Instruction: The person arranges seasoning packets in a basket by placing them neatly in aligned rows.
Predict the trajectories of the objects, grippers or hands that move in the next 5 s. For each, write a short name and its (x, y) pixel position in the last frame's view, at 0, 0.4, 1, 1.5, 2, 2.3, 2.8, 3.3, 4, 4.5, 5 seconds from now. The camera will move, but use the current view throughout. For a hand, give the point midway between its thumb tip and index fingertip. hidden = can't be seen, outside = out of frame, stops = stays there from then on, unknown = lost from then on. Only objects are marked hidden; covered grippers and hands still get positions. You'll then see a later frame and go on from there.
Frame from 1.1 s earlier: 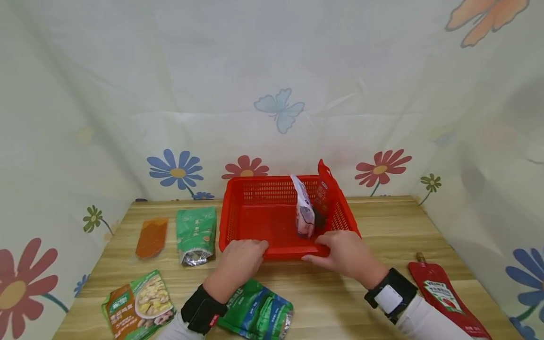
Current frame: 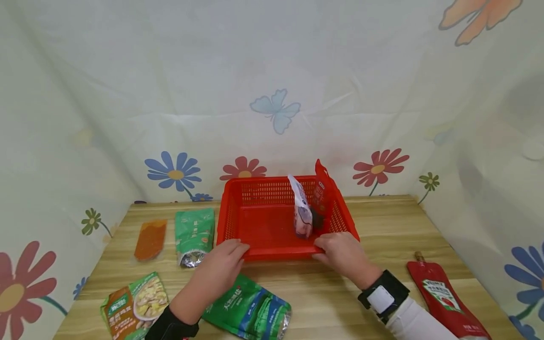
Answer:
dark green pouch with blue stripe: (249, 308) (249, 308) (249, 308) (249, 308) (244, 301) (245, 301) (251, 301) (259, 304) (263, 289) (273, 286) (271, 281)
left hand: (252, 253) (230, 258) (221, 272) (229, 278) (231, 264) (242, 279) (250, 276) (262, 278) (265, 275) (274, 269) (274, 261)
right hand: (315, 250) (315, 251) (314, 250) (314, 251) (315, 251) (315, 251) (314, 251) (309, 249) (302, 252) (270, 284) (265, 282)

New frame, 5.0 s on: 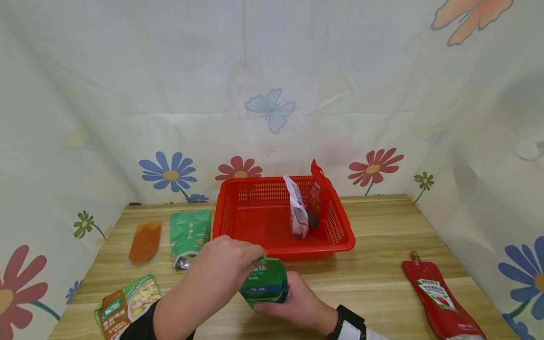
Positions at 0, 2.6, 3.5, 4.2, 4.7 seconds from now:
dark green pouch with blue stripe: (265, 283) (258, 237) (257, 254) (258, 235) (260, 216)
left hand: (269, 262) (278, 242) (264, 244) (266, 228) (269, 202)
right hand: (261, 283) (257, 266) (276, 262) (310, 254) (313, 253)

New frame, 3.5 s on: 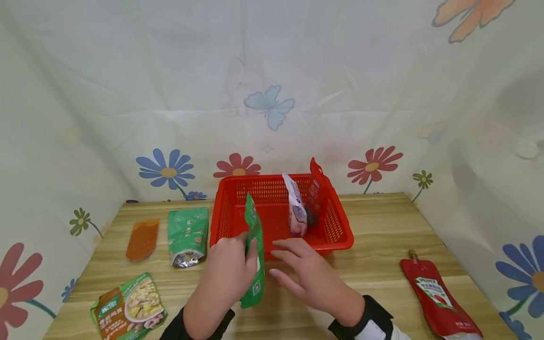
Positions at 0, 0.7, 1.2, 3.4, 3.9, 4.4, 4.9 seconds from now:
dark green pouch with blue stripe: (255, 253) (256, 234) (258, 215) (282, 209) stops
left hand: (262, 243) (264, 227) (267, 200) (288, 194) (289, 197) unknown
right hand: (274, 260) (308, 252) stops

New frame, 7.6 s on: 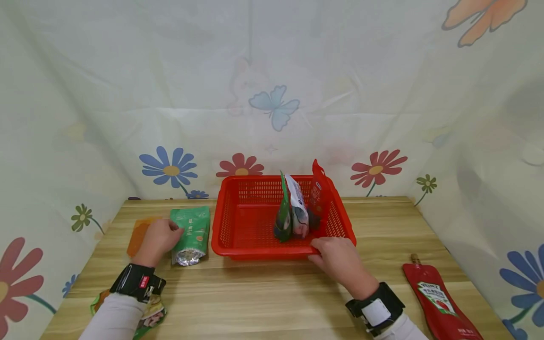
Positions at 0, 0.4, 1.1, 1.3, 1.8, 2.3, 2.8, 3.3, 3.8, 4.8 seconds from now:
light green pouch with silver base: (190, 235) (190, 235) (194, 232) (194, 231) (195, 232) (192, 231) (187, 228) (181, 216) (215, 219) (273, 251)
left hand: (186, 228) (182, 234) (194, 232) (196, 233) (195, 233) (199, 238) (190, 233) (187, 222) (218, 227) (276, 250)
right hand: (312, 252) (312, 252) (312, 252) (312, 252) (312, 252) (311, 252) (312, 251) (310, 252) (288, 247) (271, 241)

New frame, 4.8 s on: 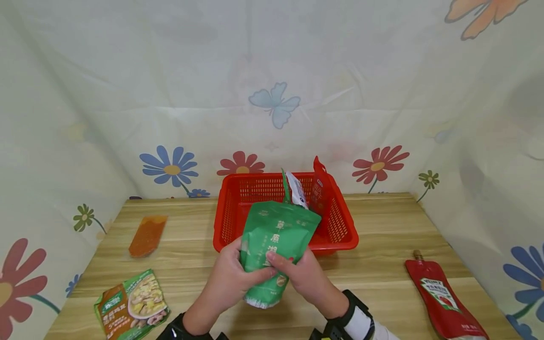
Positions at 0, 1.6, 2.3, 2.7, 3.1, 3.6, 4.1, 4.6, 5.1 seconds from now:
light green pouch with silver base: (275, 250) (293, 220) (289, 215) (282, 216) (269, 220) (261, 230) (261, 229) (262, 208) (264, 203)
left hand: (278, 248) (300, 225) (304, 221) (289, 225) (271, 235) (264, 235) (271, 210) (269, 191) (270, 188)
right hand: (273, 239) (285, 226) unknown

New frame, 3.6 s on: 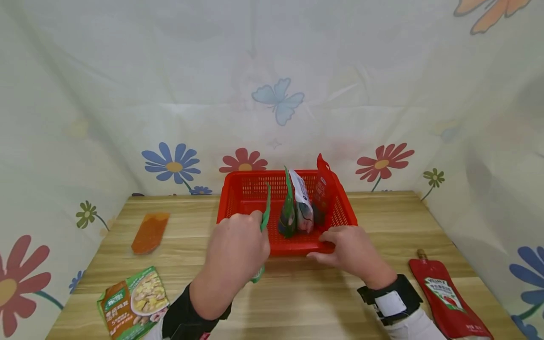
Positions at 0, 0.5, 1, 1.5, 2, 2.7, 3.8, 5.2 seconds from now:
light green pouch with silver base: (264, 229) (264, 228) (264, 206) (266, 201) (269, 201) (270, 206) stops
left hand: (267, 233) (274, 209) (272, 189) (273, 186) (274, 185) (279, 195) (282, 206) (275, 217)

